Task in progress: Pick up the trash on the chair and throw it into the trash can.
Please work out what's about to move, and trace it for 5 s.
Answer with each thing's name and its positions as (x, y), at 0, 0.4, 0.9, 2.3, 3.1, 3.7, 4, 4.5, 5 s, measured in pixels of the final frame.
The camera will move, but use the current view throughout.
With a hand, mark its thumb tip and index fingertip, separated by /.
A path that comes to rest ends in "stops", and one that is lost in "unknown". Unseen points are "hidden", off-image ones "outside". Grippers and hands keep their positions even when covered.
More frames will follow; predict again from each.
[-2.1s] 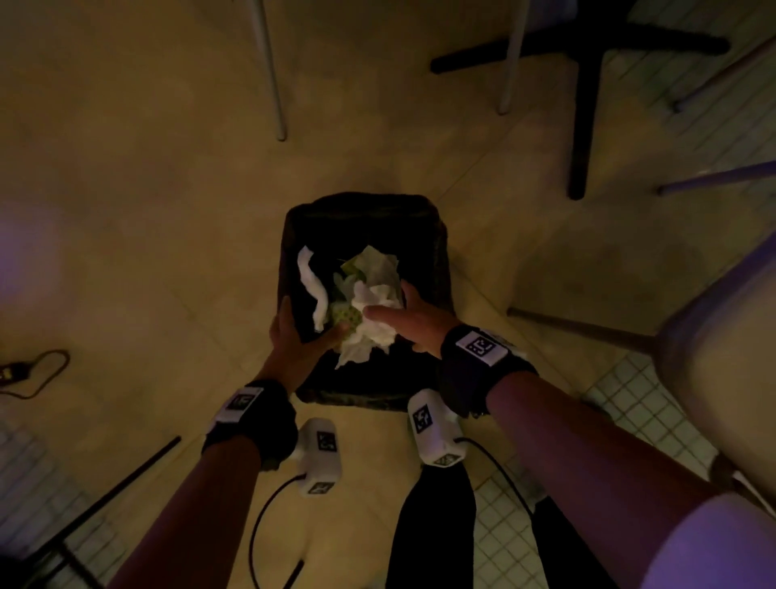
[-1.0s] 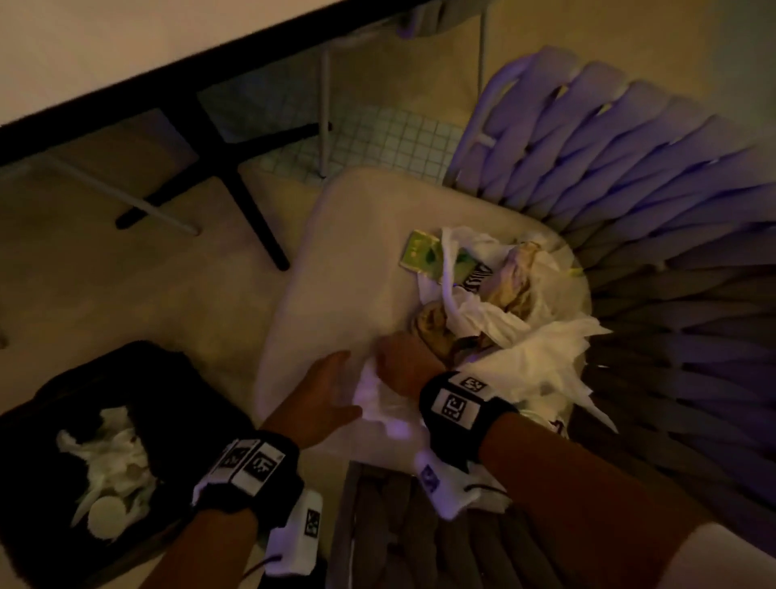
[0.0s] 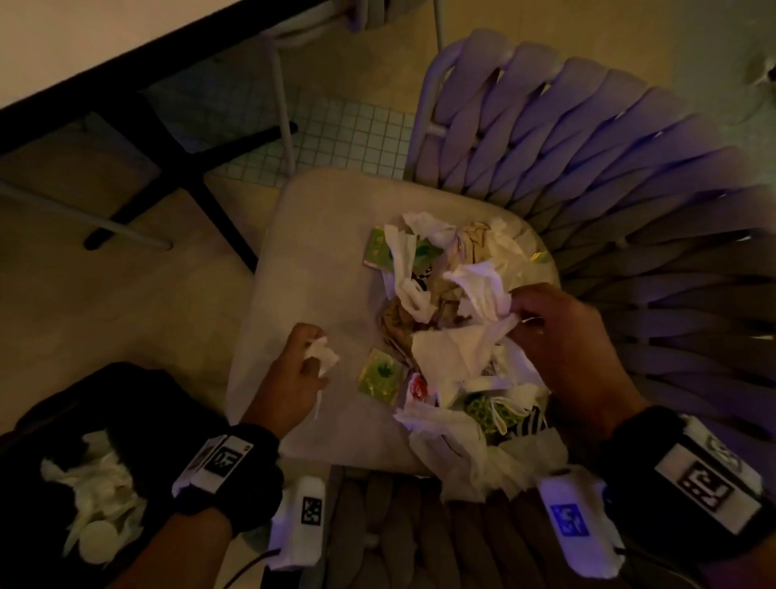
wad of white tissues: (321, 357) (334, 343) (248, 383) (278, 381) (251, 402) (184, 447) (171, 465) (87, 514) (8, 585)
white tissue with green packet: (436, 431) (436, 431) (436, 431) (436, 431) (398, 454) (339, 404) (349, 336) (306, 339) (44, 529)
left hand: (319, 357)/(336, 338) (376, 343)/(380, 323) (268, 391)/(247, 367) (261, 384)/(278, 365) (235, 404)/(250, 383) (205, 444)/(197, 441) (177, 469)/(177, 457) (61, 501)/(69, 481) outside
right hand: (502, 324)/(498, 317) (350, 371)/(334, 347) (316, 409)/(309, 375) (453, 435)/(457, 416) (416, 461)/(423, 429) (359, 382)/(359, 358) (372, 330)/(386, 280) (314, 334)/(336, 322) (39, 528)/(55, 530)

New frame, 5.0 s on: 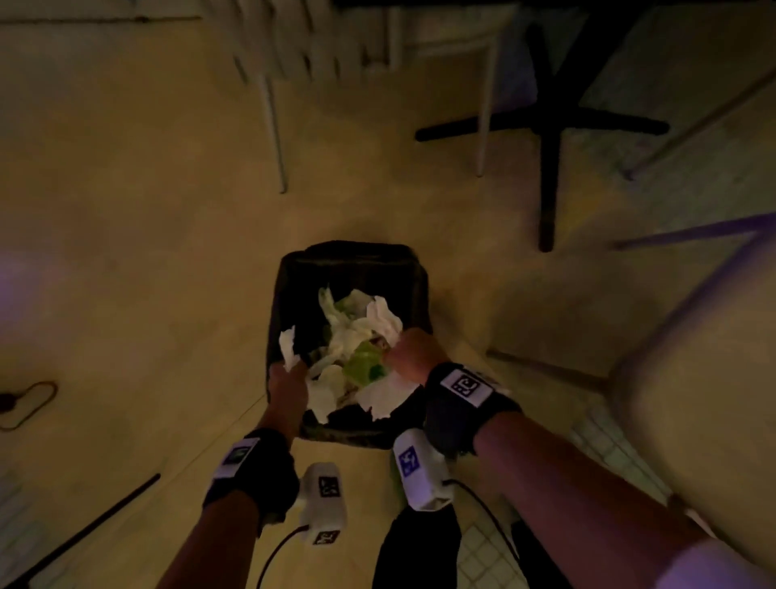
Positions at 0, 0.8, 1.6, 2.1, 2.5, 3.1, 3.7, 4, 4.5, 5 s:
wad of white tissues: (306, 376) (342, 346) (342, 346) (342, 346) (342, 346) (342, 346) (342, 346) (342, 346) (342, 346) hidden
white tissue with green packet: (378, 358) (366, 337) hidden hidden hidden hidden hidden hidden hidden hidden
crumpled brown paper: outside outside outside outside outside (741, 385) (719, 387) (714, 401) (675, 393) (411, 373)
green tea packets: outside outside outside outside outside outside outside outside outside (618, 322)
left hand: (302, 359)/(283, 359) (376, 368)/(374, 359) outside outside outside outside outside outside outside (434, 332)/(412, 301)
right hand: (386, 357)/(392, 367) (620, 363)/(611, 352) outside outside outside outside outside outside outside (616, 357)/(647, 340)

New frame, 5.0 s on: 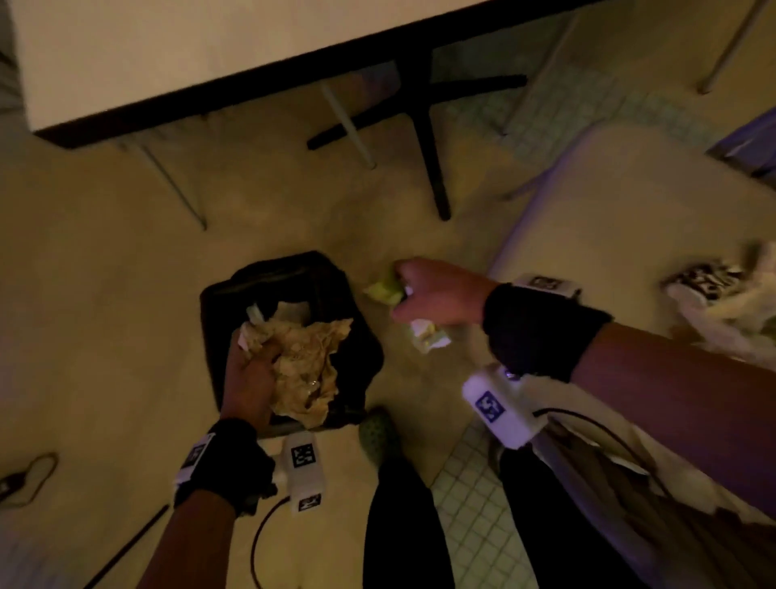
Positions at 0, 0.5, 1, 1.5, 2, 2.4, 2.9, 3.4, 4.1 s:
crumpled brown paper: (301, 364) (256, 387) (270, 337) stops
green tea packets: (390, 291) (293, 345) (303, 365) (303, 365) (303, 365) hidden hidden hidden hidden
black-and-white printed wrapper with napkin: (708, 282) (708, 282) (708, 282) (708, 282) (713, 276) (710, 265) outside (615, 304) hidden
left hand: (277, 332)/(262, 313) (237, 363)/(215, 363) (281, 361)/(269, 335) (605, 297)/(598, 298) (739, 292)/(724, 246) (720, 278)/(767, 242) outside (652, 286)/(628, 277) (708, 342)/(707, 309)
right hand: (397, 317)/(400, 301) (287, 363)/(303, 338) (297, 361)/(297, 361) (775, 321)/outside outside outside outside (764, 353)/outside outside

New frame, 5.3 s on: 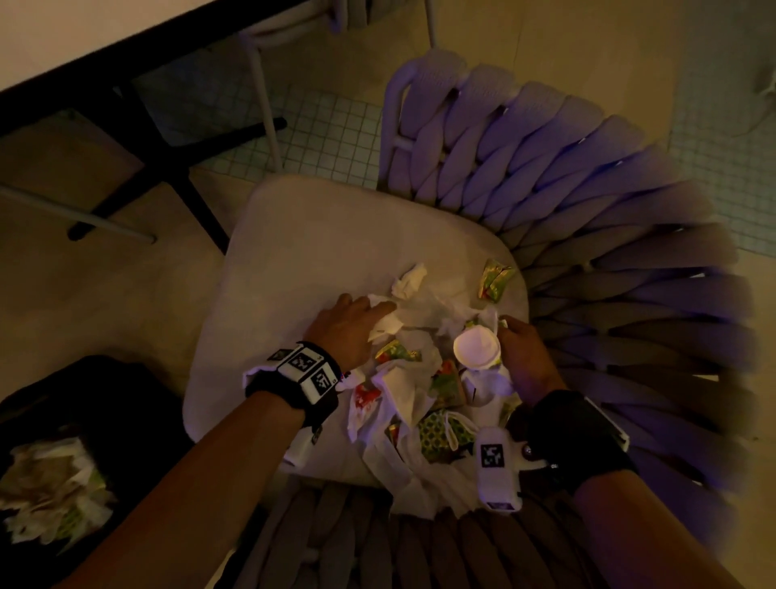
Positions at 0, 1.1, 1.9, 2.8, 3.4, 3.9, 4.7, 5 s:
black-and-white printed wrapper with napkin: (383, 321) (258, 382) (23, 555) (29, 525) stops
small white cup with tissues: (477, 347) (387, 395) (52, 524) (59, 461) stops
red and white wrapper: (365, 397) (365, 397) (365, 397) (365, 397) (365, 397) (365, 397) (351, 373) (374, 349)
white tissue with small green wrapper: hidden hidden hidden (416, 307) (416, 307) (415, 297) (447, 298) (436, 305)
left hand: (377, 338)/(389, 306) (237, 367)/(243, 332) outside (5, 500)/outside (355, 355)/(369, 318) (349, 332)/(366, 317) (326, 375)/(347, 355) (364, 357)/(369, 345)
right hand: (459, 348)/(460, 337) (369, 381)/(374, 353) outside/(12, 510) (24, 484)/(17, 484) (412, 332)/(420, 306) (417, 312)/(418, 282) (483, 295)/(498, 264) (477, 296)/(480, 281)

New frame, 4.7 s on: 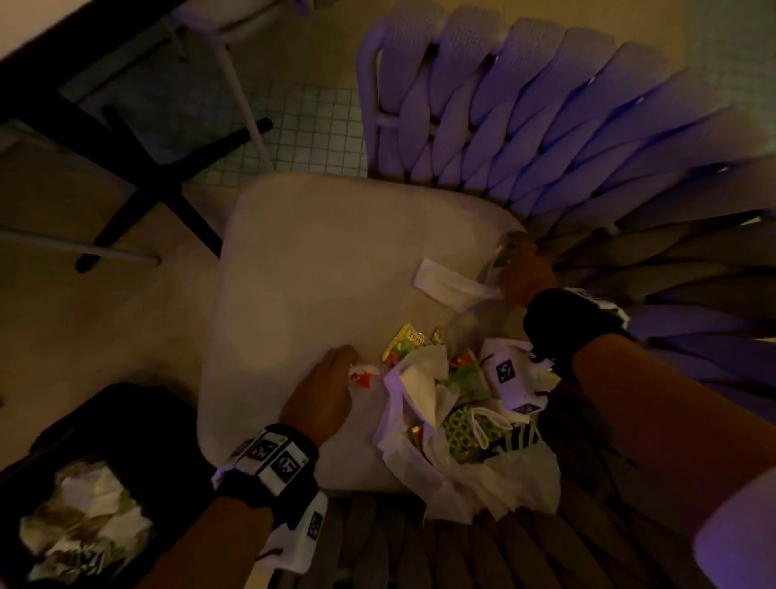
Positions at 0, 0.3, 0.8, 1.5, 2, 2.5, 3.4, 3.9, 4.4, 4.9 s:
red and white wrapper: (363, 378) (383, 350) (410, 339) (166, 376) outside (49, 571) (78, 573) (103, 574) stops
white tissue with small green wrapper: (458, 283) (446, 293) (471, 292) (335, 318) (67, 565) (105, 545) (118, 547) (128, 548) stops
folded white napkin: (412, 389) (412, 389) (412, 389) (412, 389) (412, 389) (412, 389) (412, 389) (427, 393) (383, 373) (403, 396)
white cardboard holder: (506, 364) (506, 364) (506, 364) (506, 364) (506, 364) (506, 364) (506, 364) (503, 363) (512, 366) (509, 328)
left hand: (337, 382)/(357, 358) (375, 359)/(379, 345) (403, 362)/(409, 334) (189, 372)/(185, 372) outside outside/(29, 579) (161, 446)/(165, 420) (432, 413)/(428, 354) (382, 373)/(381, 337) (359, 406)/(388, 390)
right hand: (497, 276)/(509, 239) (490, 277)/(491, 261) (508, 293)/(514, 278) (337, 315)/(333, 306) (32, 578)/(43, 568) (70, 570)/(94, 543) (291, 407)/(288, 389) (490, 369)/(510, 345) (515, 363)/(524, 350) (518, 324)/(530, 316)

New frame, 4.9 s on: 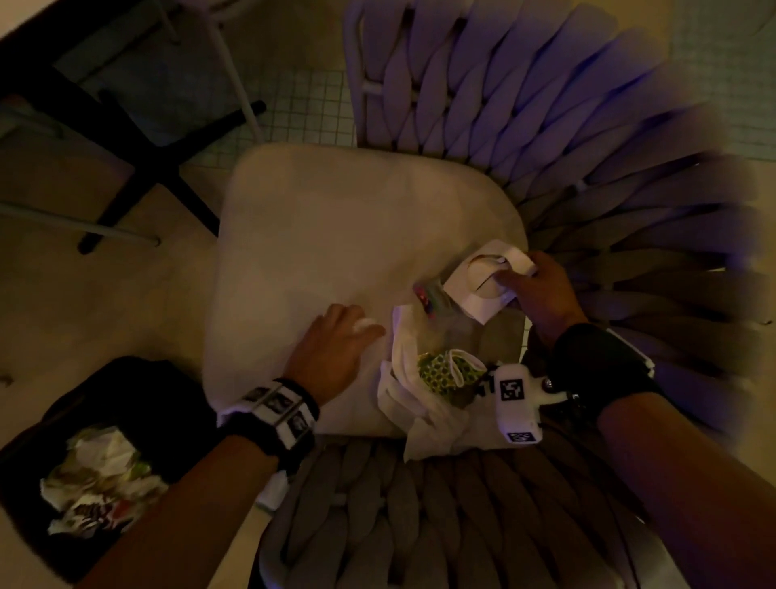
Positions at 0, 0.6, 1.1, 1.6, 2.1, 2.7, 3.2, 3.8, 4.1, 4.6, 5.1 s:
folded white napkin: (394, 352) (398, 370) (372, 300) (325, 308) (320, 324) (266, 341) (176, 408) (52, 505) (72, 514) (83, 478) (83, 478)
white cardboard holder: (487, 279) (501, 290) (478, 295) (426, 325) (364, 359) (389, 313) (394, 315) (26, 474) (80, 513) (57, 501) hidden
left hand: (352, 350)/(378, 339) (374, 382)/(383, 375) (337, 304)/(356, 276) (290, 297)/(301, 288) (282, 309)/(293, 307) (217, 335)/(229, 325) (114, 422)/(121, 399) outside (16, 553)/(35, 543) (56, 560)/(34, 540) (157, 399)/(162, 394)
right hand: (496, 274)/(506, 265) (506, 283)/(513, 276) (486, 286)/(490, 275) (437, 316)/(429, 296) (334, 331)/(348, 298) (390, 325)/(411, 296) (388, 311)/(402, 291) (27, 461)/(27, 446) (59, 512)/(84, 491) (71, 532)/(87, 492) (376, 317)/(382, 291)

